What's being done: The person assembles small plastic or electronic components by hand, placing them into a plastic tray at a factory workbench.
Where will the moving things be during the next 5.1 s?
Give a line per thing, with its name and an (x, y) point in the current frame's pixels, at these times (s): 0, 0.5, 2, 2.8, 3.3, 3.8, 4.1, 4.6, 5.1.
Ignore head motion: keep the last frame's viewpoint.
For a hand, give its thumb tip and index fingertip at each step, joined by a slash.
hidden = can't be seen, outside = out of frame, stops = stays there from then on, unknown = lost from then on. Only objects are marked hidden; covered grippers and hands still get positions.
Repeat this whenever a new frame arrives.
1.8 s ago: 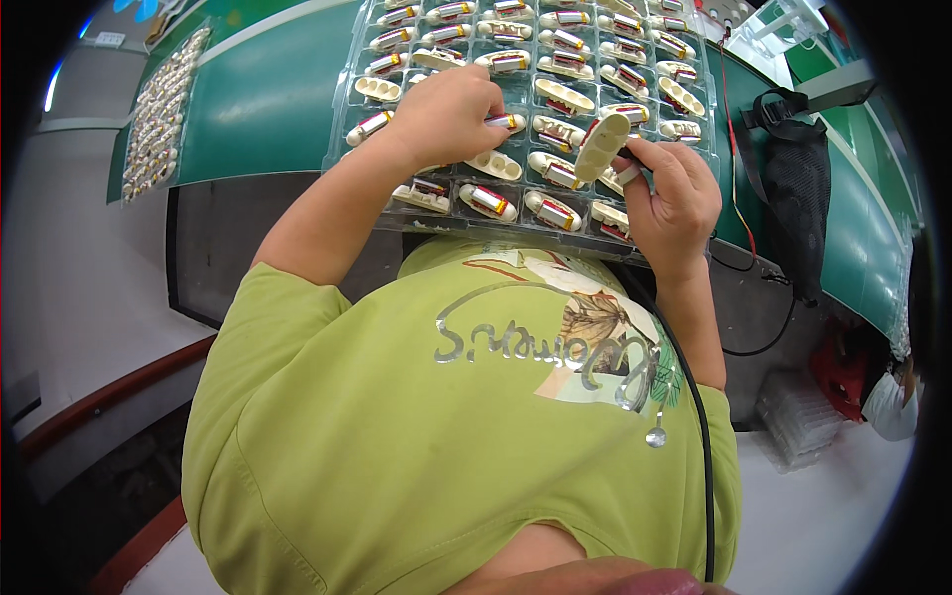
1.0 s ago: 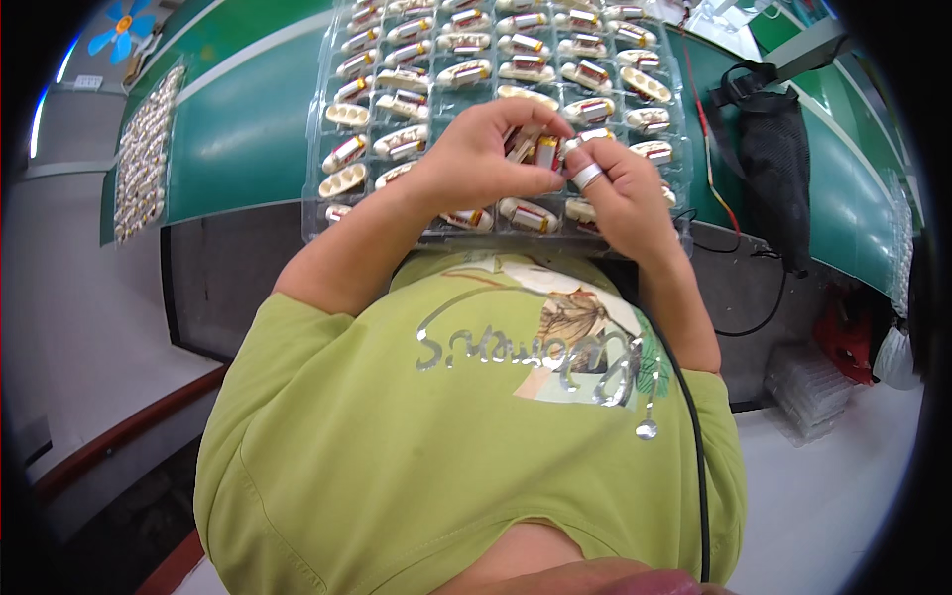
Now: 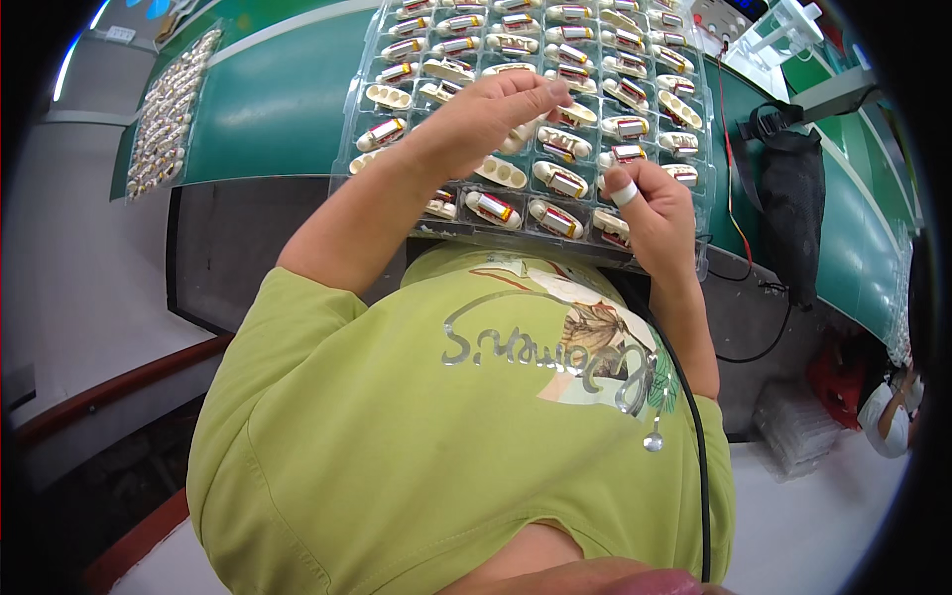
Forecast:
cream oval battery module: (524, 128) (579, 159) (595, 156) (511, 128) (497, 133) stops
cream oval battery module: (500, 170) (500, 170) (553, 153) (550, 164) (548, 170) (578, 161) (571, 163) (603, 160) (639, 158)
black test cable plug: (613, 161) (593, 165) hidden (611, 161) (571, 177) (579, 177) (575, 177) hidden hidden
left hand: (543, 88)/(562, 101) (588, 109)/(612, 141) (568, 181)/(586, 148) (495, 136)/(508, 110) (571, 103)/(588, 142) (586, 105)/(602, 145) (575, 100)/(598, 141) (621, 146)/(617, 159) (487, 206)/(495, 194)
right hand: (607, 173)/(605, 190) (587, 175)/(585, 187) (610, 175)/(605, 186) (614, 171)/(611, 195) (577, 189)/(575, 194) (573, 191)/(574, 197) (573, 188)/(575, 195) (587, 203)/(581, 201) (635, 180)/(646, 169)

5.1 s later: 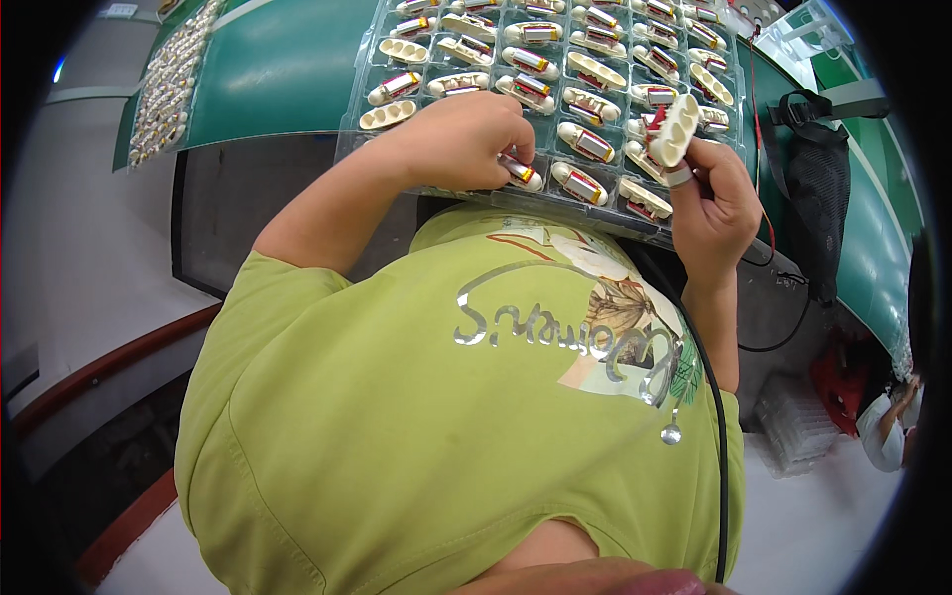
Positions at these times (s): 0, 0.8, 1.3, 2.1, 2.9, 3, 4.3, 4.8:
cream oval battery module: (674, 129) (632, 132) (618, 140) (527, 131) (512, 128) stops
cream oval battery module: (518, 171) (556, 122) (595, 132) hidden (596, 145) (596, 145) (639, 140) (606, 158)
cream oval battery module: (451, 163) (451, 163) hidden hidden hidden hidden (454, 166) (577, 157)
black test cable plug: hidden (640, 142) (638, 144) (634, 148) (607, 148) (607, 148) (649, 159) hidden
left hand: (508, 168)/(516, 156) (554, 121)/(562, 101) (605, 177)/(626, 135) (520, 133)/(536, 110) (620, 84)/(637, 121) (621, 85)/(637, 121) (454, 169)/(432, 147) (594, 189)/(623, 143)
right hand: (666, 153)/(679, 142) (636, 156)/(643, 159) (613, 159)/(608, 166) (642, 148)/(640, 169) (606, 162)/(612, 179) (606, 161)/(613, 179) (653, 168)/(659, 164) (622, 171)/(617, 182)

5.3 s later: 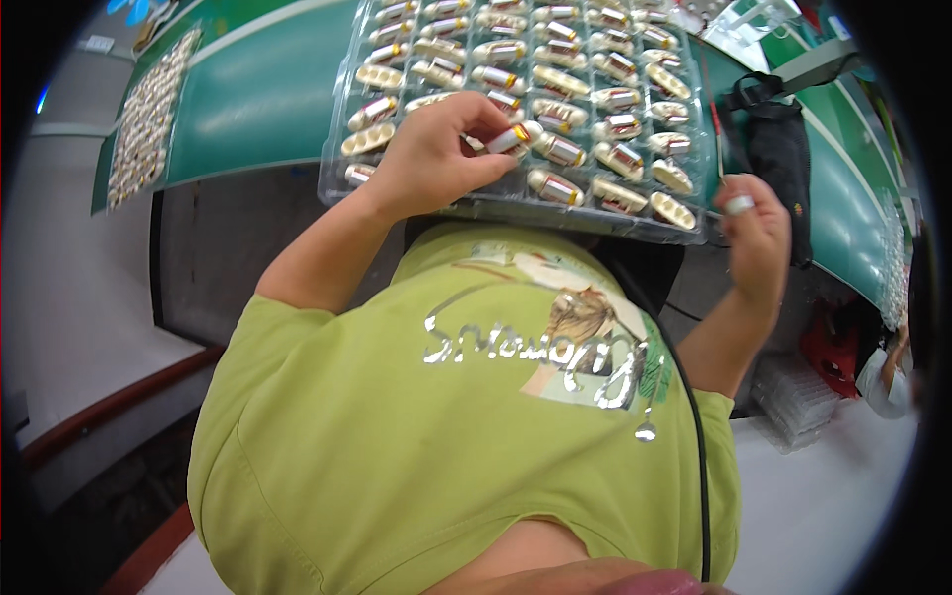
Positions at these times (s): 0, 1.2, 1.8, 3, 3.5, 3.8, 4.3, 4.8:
cream oval battery module: (512, 138) (525, 160) stops
cream oval battery module: (473, 144) hidden (490, 149) (572, 170) (554, 164) (554, 166) (553, 175) (631, 142)
clear plastic compartment tray: (528, 65) (545, 50) (537, 49) stops
black test cable plug: hidden hidden hidden hidden (574, 169) (574, 169) (571, 179) (634, 164)
left hand: (504, 156)/(502, 125) (492, 155)/(483, 148) (472, 154)/(464, 138) (565, 163)/(550, 149) (552, 140)/(570, 132) (551, 141)/(568, 135) (559, 157)/(573, 146) (477, 123)/(465, 107)
right hand: (730, 187)/(716, 182) (753, 173)/(738, 175) (765, 188)/(739, 204) (589, 145)/(579, 157) (577, 173)/(568, 190) (575, 174)/(570, 195) (570, 188)/(575, 206) (625, 170)/(626, 174)

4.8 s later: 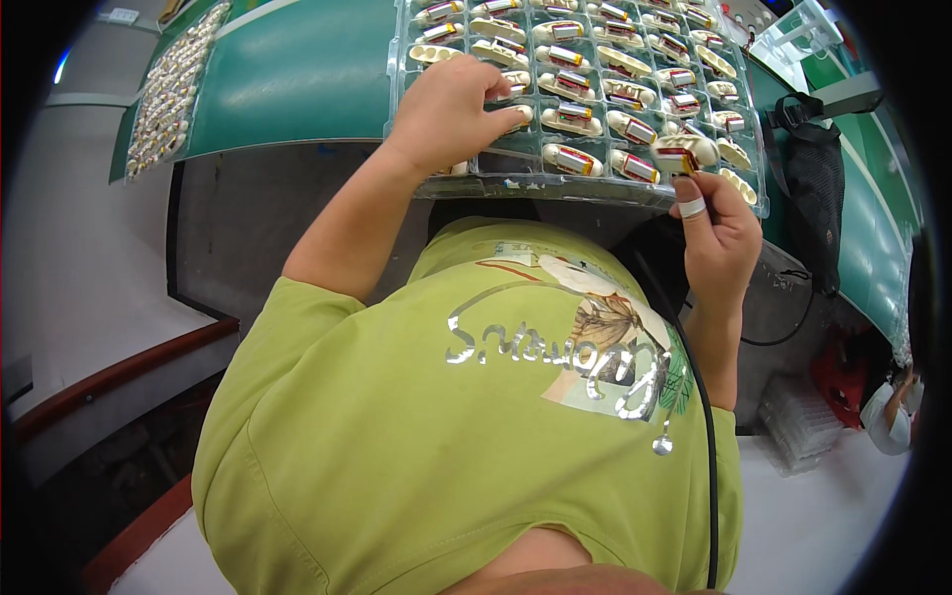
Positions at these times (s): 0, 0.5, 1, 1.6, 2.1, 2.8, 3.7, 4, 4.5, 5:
cream oval battery module: (683, 153) (664, 163) (657, 145) (625, 151) (605, 160) (598, 165) (508, 151) (508, 154) stops
cream oval battery module: (509, 116) (512, 107) (522, 118) (501, 135) (570, 161) (571, 158) (521, 161) (504, 162) (564, 166) (589, 164)
black test cable plug: (683, 176) (681, 181) hidden hidden (625, 163) hidden (655, 165) hidden hidden hidden
left hand: (523, 113)/(512, 95) (496, 112)/(480, 110) (509, 134)/(519, 112) (501, 88)/(513, 99) (606, 198)/(626, 143) (600, 197)/(616, 144) (496, 157)/(510, 132) (553, 107)/(570, 124) (587, 79)/(621, 132) (612, 110)/(609, 127)
right hand: (674, 182)/(674, 185) (673, 185)/(687, 176) (660, 175)/(672, 172) (641, 170)/(648, 180) (630, 171)/(619, 194) (619, 179)/(632, 193) (659, 172)/(654, 199) (610, 181)/(608, 196) (575, 185)/(582, 192) (590, 186)/(595, 187)

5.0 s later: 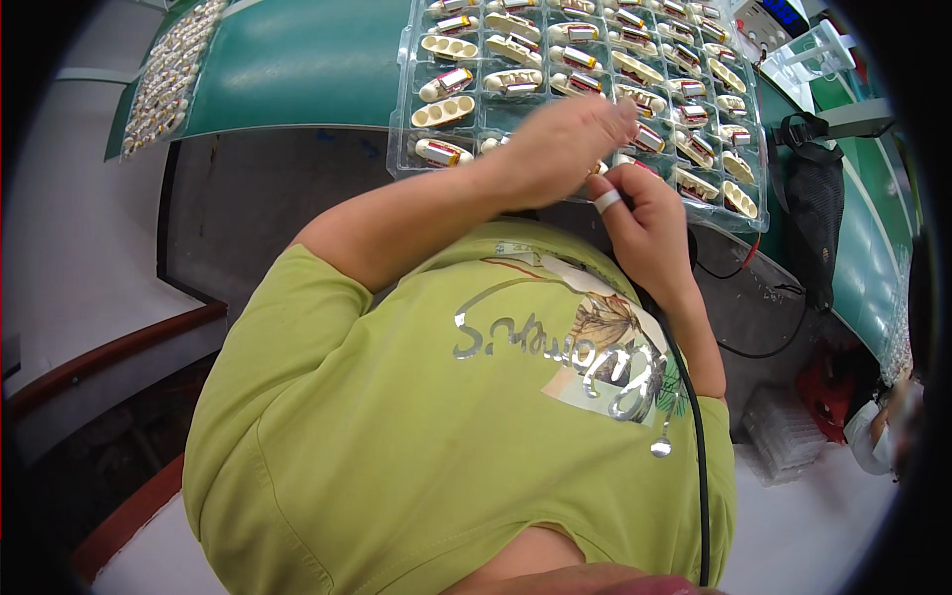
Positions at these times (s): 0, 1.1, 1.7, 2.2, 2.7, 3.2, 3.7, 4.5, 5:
cream oval battery module: (598, 168) (616, 146) (599, 161) (526, 115) (509, 117) stops
cream oval battery module: (513, 82) (549, 87) (577, 142) (511, 104) (585, 151) (591, 152) (609, 135) (635, 131) (633, 138)
cream oval battery module: (513, 52) (513, 52) (513, 52) (513, 52) (513, 52) (513, 52) (513, 52) (519, 52) (528, 39)
black test cable plug: hidden hidden hidden (636, 161) (601, 162) (601, 160) (624, 154) (642, 153) (651, 148)
left hand: (626, 116)/(619, 133) (553, 105)/(563, 83) (582, 148)/(596, 120) (525, 114)/(533, 92) (589, 99)/(619, 123) (599, 103)/(621, 127) (598, 83)/(594, 89) (511, 56)/(505, 37) (520, 42)/(536, 19)
right hand: (597, 190)/(601, 191) (636, 156)/(629, 178) (621, 163)/(624, 182) (639, 168)/(634, 185) (602, 165)/(602, 180) (603, 166)/(608, 180) (619, 172)/(621, 173) (642, 163)/(648, 158) (661, 146)/(644, 160)

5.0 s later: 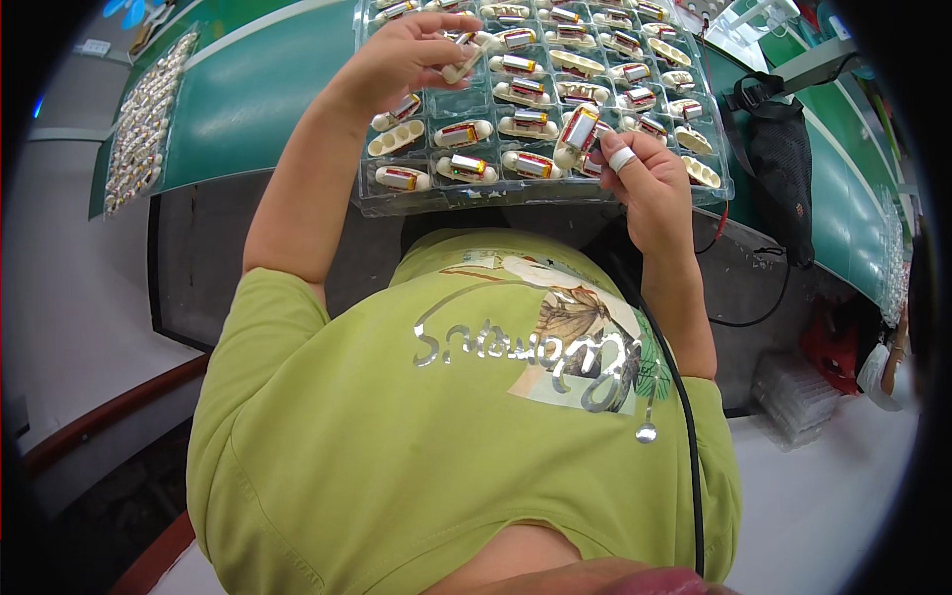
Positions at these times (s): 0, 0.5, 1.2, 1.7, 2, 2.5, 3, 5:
cream oval battery module: (576, 135) (540, 157) (496, 128) (467, 111) (450, 102) (450, 102) (450, 102) hidden
cream oval battery module: (464, 57) (515, 115) (471, 76) (473, 111) (512, 130) (532, 150) (542, 147) (566, 115)
cream oval battery module: (448, 46) (448, 46) (448, 46) (448, 46) (448, 46) (448, 46) (448, 46) (465, 96)
black test cable plug: (598, 141) (598, 137) (598, 131) (587, 137) (569, 140) (556, 151) (551, 154) (591, 120)
left hand: (458, 61)/(470, 35) (539, 164)/(545, 117) (460, 90)/(483, 71) (515, 102)/(525, 76) (553, 105)/(563, 106) (541, 89)/(567, 128) (542, 91)/(565, 131) (491, 62)/(515, 54)
right hand: (607, 137)/(593, 154) (566, 148)/(564, 173) (601, 136)/(602, 164) (586, 145)/(587, 169) (575, 149)/(567, 166) (565, 159)/(566, 173) (558, 163)/(568, 180) (594, 116)/(589, 138)

